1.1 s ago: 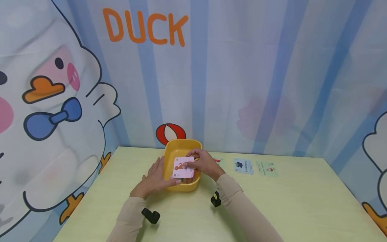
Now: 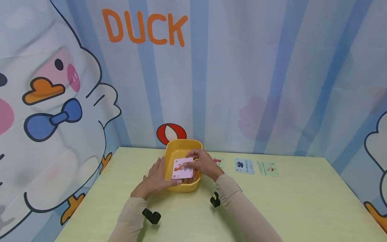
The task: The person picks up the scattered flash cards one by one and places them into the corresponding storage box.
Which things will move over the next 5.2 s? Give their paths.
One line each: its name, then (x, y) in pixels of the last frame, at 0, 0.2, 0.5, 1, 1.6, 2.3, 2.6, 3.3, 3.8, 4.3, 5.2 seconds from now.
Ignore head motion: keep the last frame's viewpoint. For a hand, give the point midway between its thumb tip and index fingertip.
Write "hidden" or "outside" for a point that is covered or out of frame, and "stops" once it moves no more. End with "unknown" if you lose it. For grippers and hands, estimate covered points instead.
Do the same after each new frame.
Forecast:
pink dog flash card: (183, 168) (183, 169) (183, 169) (181, 177) stops
right hand: (186, 158) (186, 158) (185, 158) (187, 158) (194, 155) (199, 155) (200, 155) (207, 158) (212, 158) (220, 159) (232, 160)

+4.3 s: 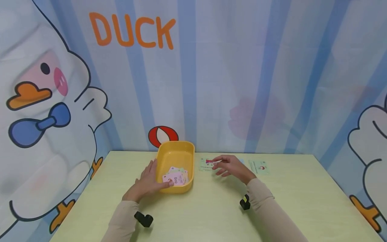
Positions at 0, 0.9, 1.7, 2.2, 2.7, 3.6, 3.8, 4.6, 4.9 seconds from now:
right hand: (212, 159) (224, 159) (232, 157) (237, 156) (240, 155) (246, 153) (247, 154) (248, 157) (248, 158)

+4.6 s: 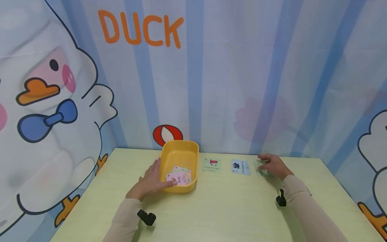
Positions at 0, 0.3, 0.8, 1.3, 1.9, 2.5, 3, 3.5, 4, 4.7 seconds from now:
right hand: (252, 159) (253, 160) (256, 160) (256, 161) (256, 163) (256, 163) (258, 163) stops

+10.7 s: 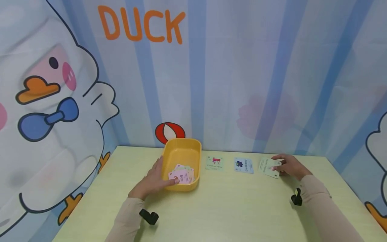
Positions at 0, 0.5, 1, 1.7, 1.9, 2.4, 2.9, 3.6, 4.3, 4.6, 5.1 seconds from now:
light green flash card with small red picture: (270, 167) (270, 167) (270, 166) (269, 164) (269, 163) (266, 160) (261, 157) (253, 154) (243, 152) (238, 152) (231, 153)
right hand: (265, 160) (265, 159) (266, 157) (266, 156) (265, 155) (264, 153) (259, 150) (252, 147) (242, 145) (238, 145) (231, 146)

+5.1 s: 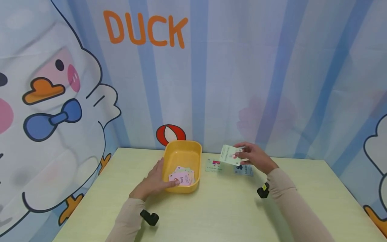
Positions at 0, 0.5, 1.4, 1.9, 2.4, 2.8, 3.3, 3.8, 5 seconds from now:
light green flash card with small red picture: (231, 155) (224, 156) (213, 158) (208, 159) (203, 160) (200, 161) (196, 162) (193, 163) (187, 163)
right hand: (231, 148) (225, 149) (214, 150) (209, 151) (205, 152) (203, 153) (199, 154) (196, 154) (189, 154)

